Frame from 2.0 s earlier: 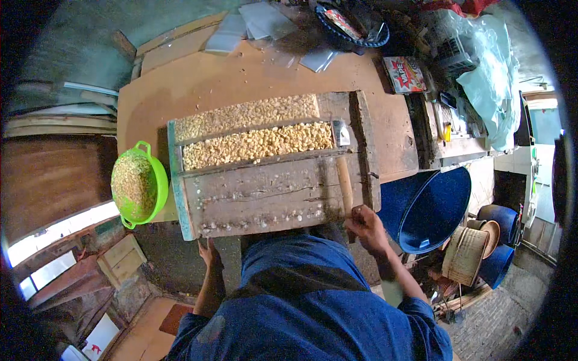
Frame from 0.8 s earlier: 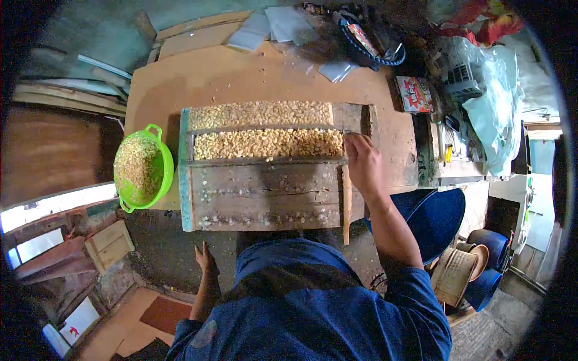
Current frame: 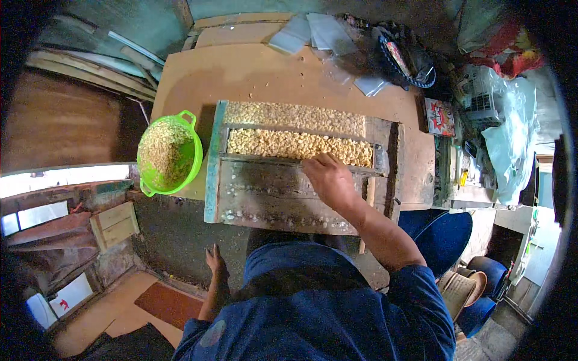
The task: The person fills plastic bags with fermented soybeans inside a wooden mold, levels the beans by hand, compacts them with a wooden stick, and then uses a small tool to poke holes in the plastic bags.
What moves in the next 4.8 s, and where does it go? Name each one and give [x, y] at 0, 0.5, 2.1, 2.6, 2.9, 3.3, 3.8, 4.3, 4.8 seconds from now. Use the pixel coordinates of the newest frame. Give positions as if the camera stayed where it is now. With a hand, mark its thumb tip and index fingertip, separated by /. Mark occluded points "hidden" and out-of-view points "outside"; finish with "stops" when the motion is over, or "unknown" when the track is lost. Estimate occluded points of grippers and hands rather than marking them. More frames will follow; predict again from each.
clear plastic sheet: hidden hidden hidden [345, 65] [343, 69] [325, 70] [254, 213] [299, 225] [311, 198]
left hand: [216, 242]/[208, 245] [214, 240]/[207, 243] [213, 246]/[216, 249] [210, 249]/[212, 250] [209, 255]/[211, 256] [219, 257]/[221, 258] [231, 219]/[231, 193] [276, 234]/[270, 234] [259, 202]/[256, 201]
right hand: [313, 170]/[308, 160] [341, 148]/[331, 133] [346, 112]/[346, 108] [323, 78]/[327, 71] [324, 78]/[327, 75] [316, 70]/[320, 68] [259, 226]/[256, 214] [310, 240]/[307, 222] [355, 197]/[354, 195]

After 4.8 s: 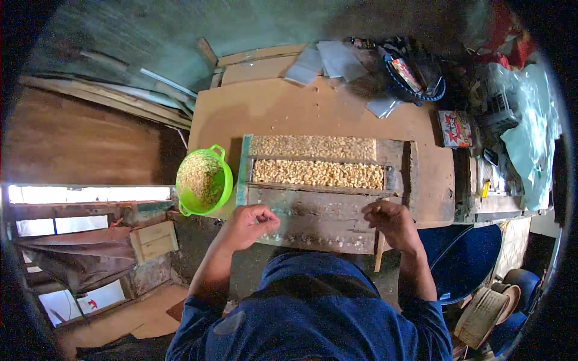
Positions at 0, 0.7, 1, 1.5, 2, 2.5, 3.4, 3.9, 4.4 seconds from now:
clear plastic sheet: [321, 219] [318, 177] [319, 176] [320, 176] [316, 174] [311, 175] [303, 172] stops
left hand: [277, 223]/[275, 223] [271, 175]/[268, 177] [272, 174]/[268, 177] [273, 173]/[269, 174] [268, 175]/[260, 166] [270, 197]/[257, 175] [272, 195]/[257, 171] [287, 208]/[278, 177] [271, 205]/[258, 181]
right hand: [367, 218]/[365, 216] [379, 177]/[379, 181] [379, 180]/[379, 181] [378, 177]/[387, 170] [382, 188]/[380, 176] [353, 208]/[348, 195] [356, 192]/[352, 180] [288, 179]/[282, 162] [273, 172]/[268, 158]

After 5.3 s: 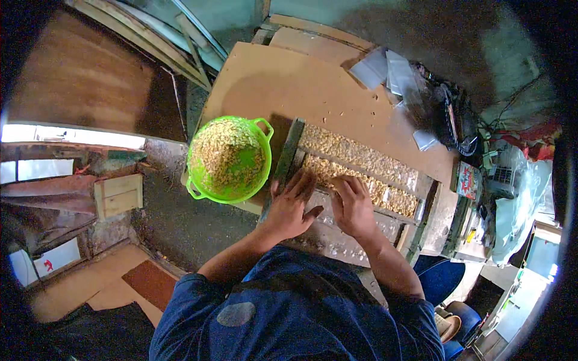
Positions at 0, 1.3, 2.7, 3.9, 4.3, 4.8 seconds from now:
left hand: [318, 209]/[314, 177] [306, 200]/[308, 171] [300, 199]/[304, 169] [295, 165]/[300, 158] [294, 166]/[297, 154] [312, 182]/[315, 160]
right hand: [335, 194]/[334, 181] [403, 215]/[422, 216] [379, 216]/[406, 202] [409, 207]/[411, 197] [415, 208]/[426, 198] [369, 215]/[379, 197]

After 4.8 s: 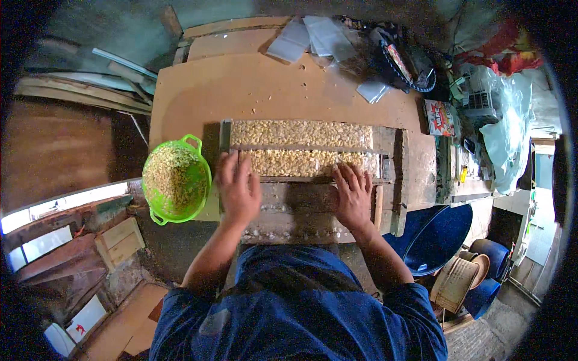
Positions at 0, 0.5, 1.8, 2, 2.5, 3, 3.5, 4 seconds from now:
left hand: [257, 176]/[250, 155] [285, 199]/[277, 167] [266, 176]/[255, 146] [272, 172]/[272, 148] [298, 169]/[300, 151] [297, 161]/[298, 155] [297, 166]/[298, 157] [284, 166]/[285, 157]
right hand: [333, 189]/[335, 167] [302, 181]/[303, 156] [276, 170]/[269, 160] [299, 177]/[292, 163] [371, 172]/[375, 156] [367, 166]/[368, 154] [350, 168]/[352, 154] [339, 175]/[333, 162]

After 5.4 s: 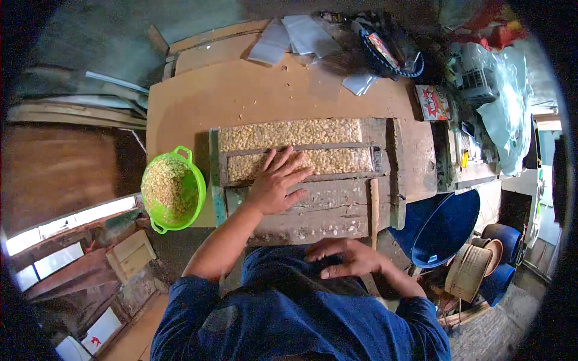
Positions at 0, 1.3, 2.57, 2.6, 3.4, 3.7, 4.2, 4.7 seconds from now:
small poking tool: hidden hidden [364, 203] [364, 202] [325, 172] [317, 165] [317, 169] [330, 177]
left hand: [308, 193]/[312, 168] [306, 190]/[308, 165] [305, 197]/[309, 171] [306, 197]/[309, 171] [303, 198]/[304, 178] [299, 202]/[297, 187] [297, 202]/[296, 188] [307, 199]/[308, 172]
right hand: [323, 271]/[311, 257] [412, 199]/[412, 197] [369, 207]/[368, 199] [367, 207]/[368, 199] [333, 179]/[332, 171] [326, 179]/[322, 164] [328, 180]/[323, 169] [338, 188]/[336, 175]

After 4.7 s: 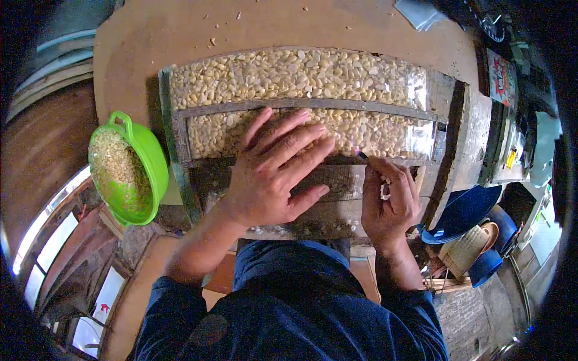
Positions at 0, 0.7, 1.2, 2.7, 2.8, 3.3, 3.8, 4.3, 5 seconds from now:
small poking tool: [362, 155] [407, 176] [419, 159] [425, 139] [423, 146] [409, 154] [418, 161] [401, 146] [404, 156]
left hand: [321, 190]/[329, 145] [373, 194]/[388, 153] [390, 197]/[398, 152] [382, 199]/[374, 170] [385, 199]/[376, 166] [387, 197]/[397, 150] [370, 194]/[381, 152] [369, 196]/[359, 159] [351, 195]/[356, 152]
right hand: [371, 175]/[375, 158] [411, 187]/[416, 181] [422, 174]/[430, 164] [425, 158]/[433, 146] [425, 165]/[433, 152] [416, 169]/[420, 158] [420, 177]/[427, 166] [406, 165]/[412, 152] [407, 173]/[414, 160]

